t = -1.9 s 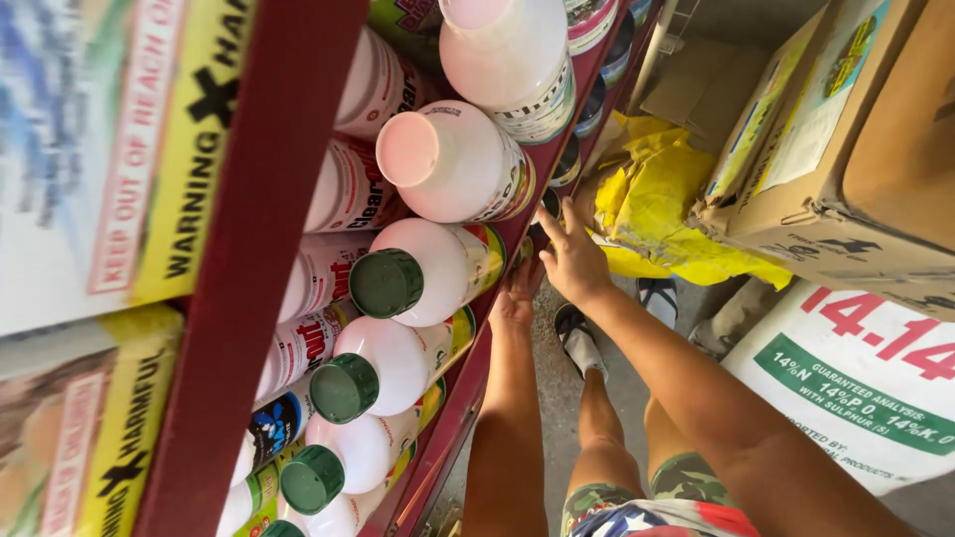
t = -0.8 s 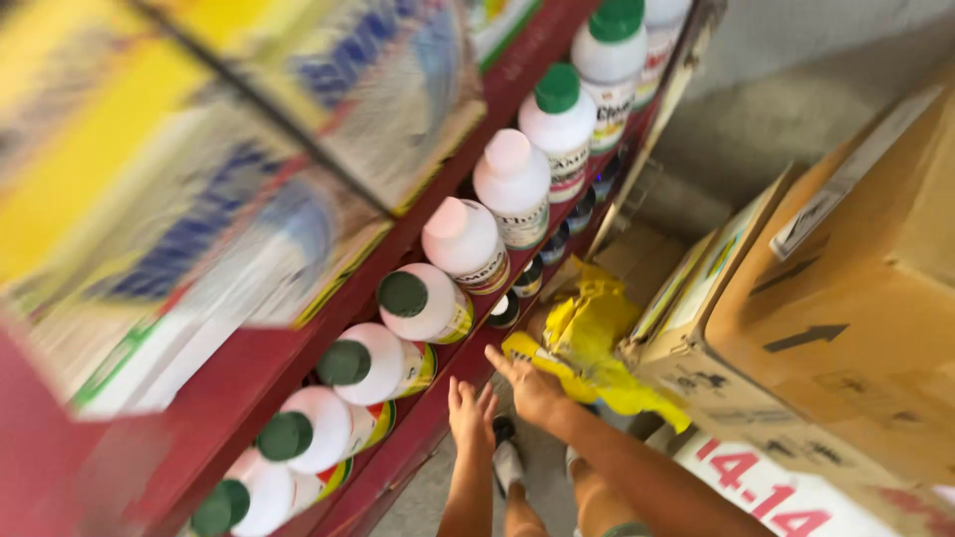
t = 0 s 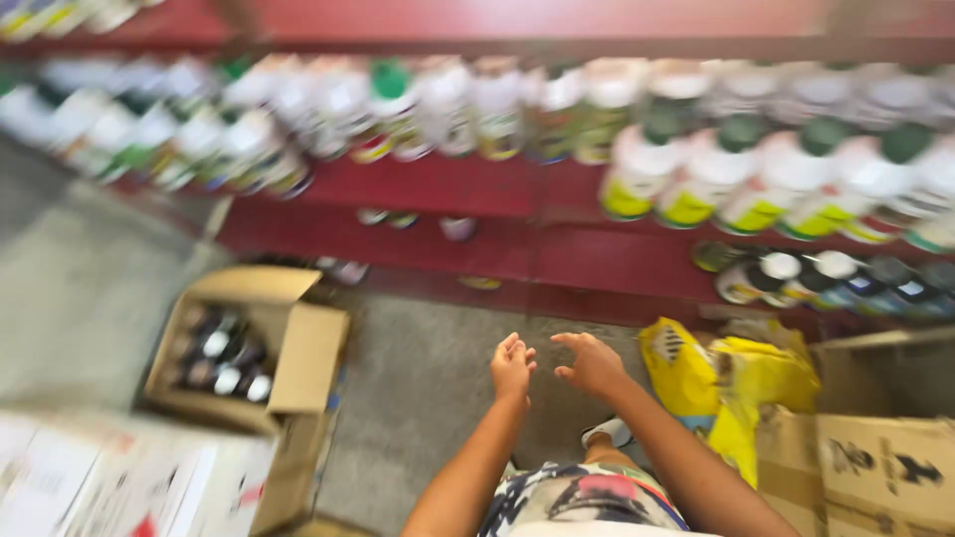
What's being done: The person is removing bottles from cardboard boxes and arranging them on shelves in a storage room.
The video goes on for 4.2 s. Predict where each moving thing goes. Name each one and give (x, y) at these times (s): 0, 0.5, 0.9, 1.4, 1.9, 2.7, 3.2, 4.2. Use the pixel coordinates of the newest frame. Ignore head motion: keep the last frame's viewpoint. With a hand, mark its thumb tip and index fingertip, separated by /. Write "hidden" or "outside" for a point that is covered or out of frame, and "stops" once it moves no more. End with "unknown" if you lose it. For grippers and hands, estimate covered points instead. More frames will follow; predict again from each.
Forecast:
dark bottle with white cap and yellow-green label: (257, 388) (257, 388) (257, 388) (257, 388) (257, 388) (252, 392) (248, 388) (185, 293)
left hand: (519, 343)/(518, 335) (390, 401)/(389, 394) (356, 395)/(352, 392) (304, 392)/(301, 391) (245, 413)/(244, 415) (259, 394)/(263, 400) (261, 391)/(258, 387) (202, 335)/(213, 330)
right hand: (558, 374)/(554, 336) (421, 420)/(404, 380) (363, 397)/(330, 363) (296, 381)/(265, 352) (227, 386)/(209, 362) (249, 382)/(230, 373) (261, 385)/(247, 381) (155, 271)/(155, 252)

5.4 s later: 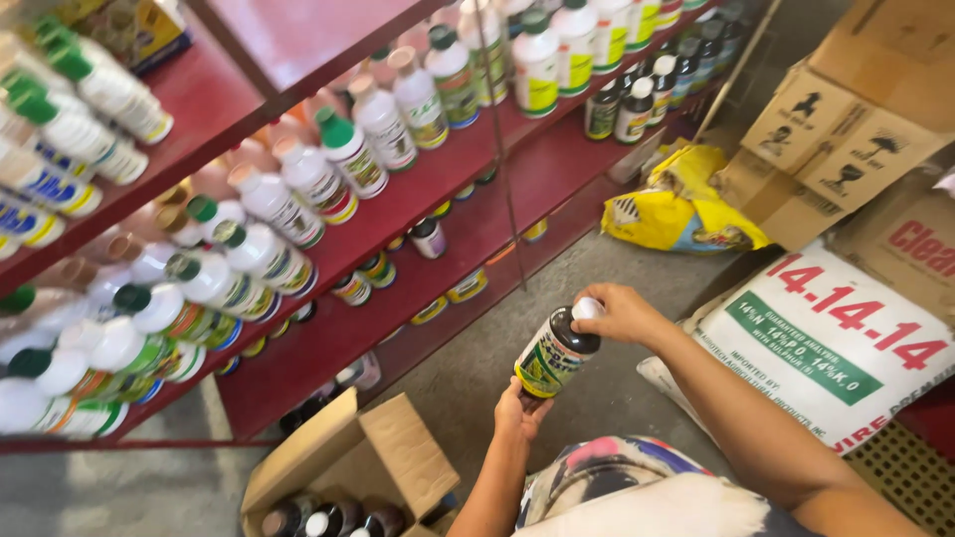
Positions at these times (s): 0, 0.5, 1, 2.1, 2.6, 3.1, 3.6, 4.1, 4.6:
dark bottle with white cap and yellow-green label: (555, 352) (682, 305) (661, 252) (592, 127) (594, 133) (590, 143) (578, 141) stops
left hand: (514, 376)/(532, 375) (621, 331)/(637, 334) (613, 283)/(626, 288) (571, 145)/(582, 146) (570, 147)/(581, 148) (568, 156)/(574, 157) (572, 153)/(575, 157) (582, 205)/(581, 207) (579, 266)/(577, 264)
right hand: (577, 327)/(579, 306) (730, 275)/(731, 258) (693, 215)/(702, 199) (588, 112)/(589, 107) (593, 122)/(591, 112) (596, 146)/(602, 120) (599, 149)/(599, 125) (593, 185)/(591, 164) (593, 261)/(589, 232)

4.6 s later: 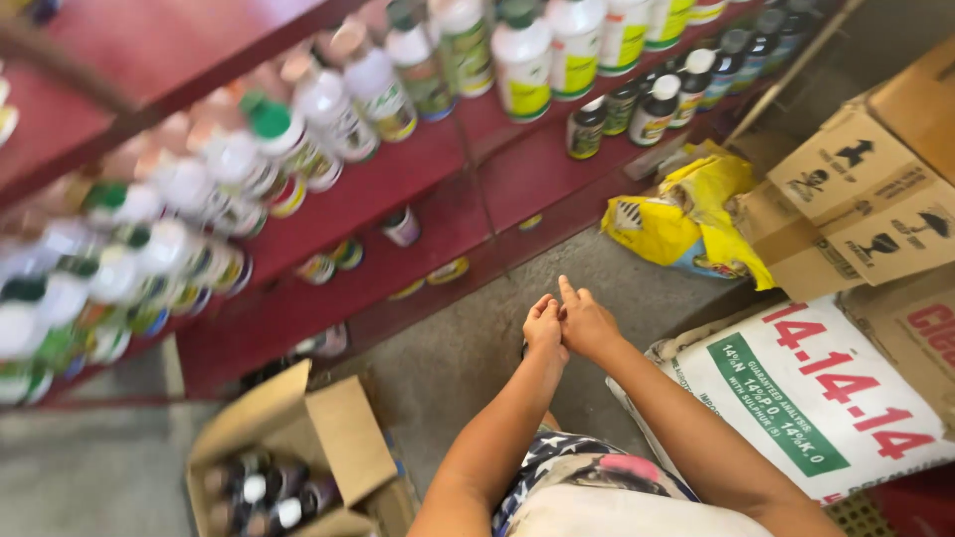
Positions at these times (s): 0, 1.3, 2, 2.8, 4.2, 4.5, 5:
dark bottle with white cap and purple label: (295, 509) (295, 509) (295, 509) (283, 507) (388, 451) (495, 415) (592, 337)
left hand: (553, 301)/(551, 296) (319, 506)/(320, 502) (297, 522)/(300, 524) (301, 514)/(300, 511) (377, 456)/(396, 453) (462, 414)/(479, 413) (548, 339)/(561, 341)
right hand: (560, 314)/(563, 276) outside/(279, 512) (275, 531)/(255, 513) (289, 514)/(276, 514) (328, 453)/(372, 423) (480, 425)/(510, 387) (613, 334)/(640, 304)

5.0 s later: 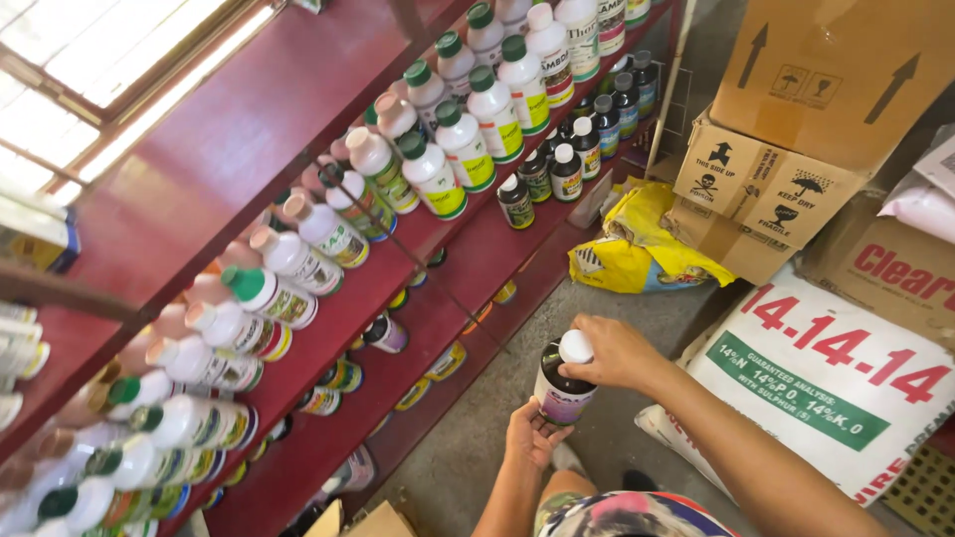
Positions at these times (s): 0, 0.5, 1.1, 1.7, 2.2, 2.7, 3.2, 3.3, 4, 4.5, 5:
dark bottle with white cap and purple label: (564, 382) (548, 272) (532, 226) (537, 210) (546, 195) (551, 190) (547, 190) (547, 192) (541, 199) stops
left hand: (535, 398)/(550, 397) (535, 285)/(546, 284) (520, 237)/(540, 234) (520, 221)/(532, 216) (533, 200)/(543, 195) (538, 198)/(550, 193) (535, 201)/(547, 200) (531, 203)/(543, 203) (523, 254)/(524, 253) (504, 330)/(505, 326) (509, 384)/(509, 377)
right hand: (562, 371)/(578, 337) (540, 259)/(546, 231) (528, 211)/(532, 190) (530, 189)/(532, 178) (540, 175)/(541, 178) (546, 170)/(545, 168) (551, 167)/(550, 162) (554, 172)/(552, 157) (536, 241)/(529, 210) (526, 334)/(521, 293) (540, 394)/(522, 354)

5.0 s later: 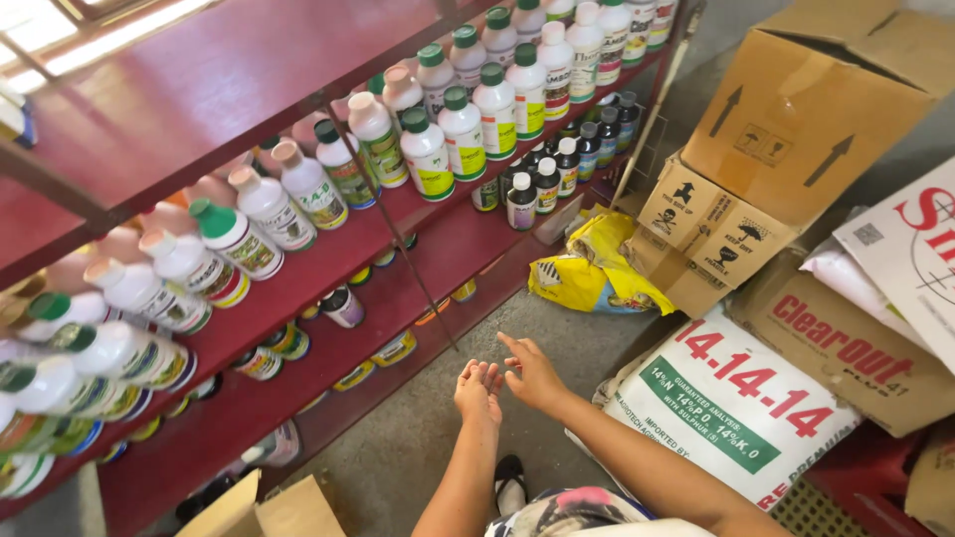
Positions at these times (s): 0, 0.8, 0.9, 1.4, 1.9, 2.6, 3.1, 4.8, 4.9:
dark bottle with white cap and teal-white label: hidden outside outside outside outside outside outside hidden (309, 519)
left hand: (473, 366)/(474, 361) (480, 458)/(471, 451) (456, 473)/(447, 468) outside outside outside outside unknown
right hand: (509, 373)/(499, 333) (502, 478)/(485, 443) (470, 495)/(453, 460) outside outside outside outside unknown

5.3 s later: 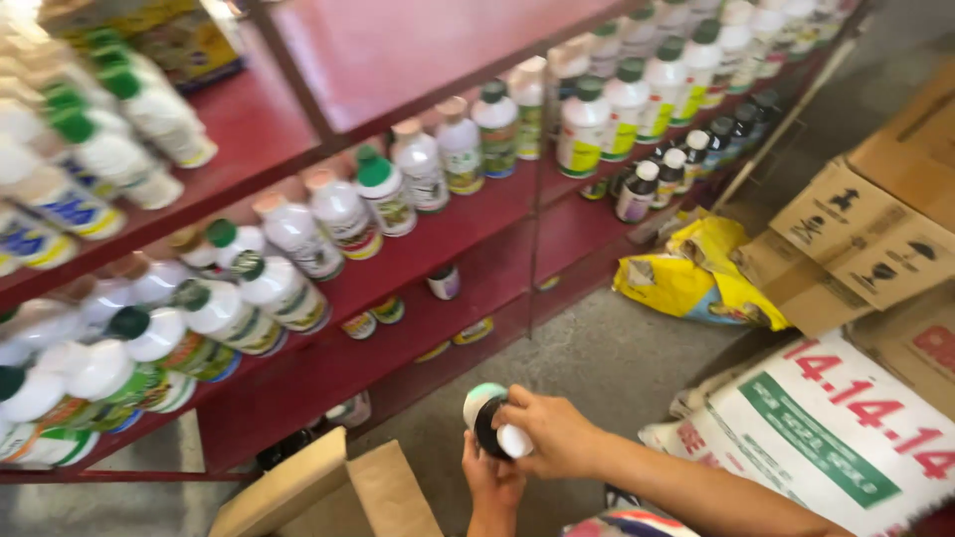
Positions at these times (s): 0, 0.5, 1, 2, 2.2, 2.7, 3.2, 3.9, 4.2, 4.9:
dark bottle with white cap and teal-white label: (494, 419) (696, 328) (715, 257) (623, 189) (623, 190) (626, 197) (617, 203) hidden hidden hidden
left hand: (467, 430)/(492, 410) (654, 334)/(679, 340) (690, 253)/(706, 269) (605, 189)/(629, 189) (608, 187)/(627, 186) (605, 204)/(616, 203) (601, 206)/(609, 206) (608, 198)/(611, 204) (610, 202)/(613, 210) (618, 219)/(604, 216)
right hand: (518, 460)/(501, 422) (751, 355)/(752, 317) (736, 254)/(746, 230) (628, 172)/(633, 170) (623, 171)/(631, 172) (638, 170)/(637, 170) (630, 186)/(625, 179) (629, 179)/(627, 185) (654, 185)/(649, 160) (646, 232)/(636, 195)

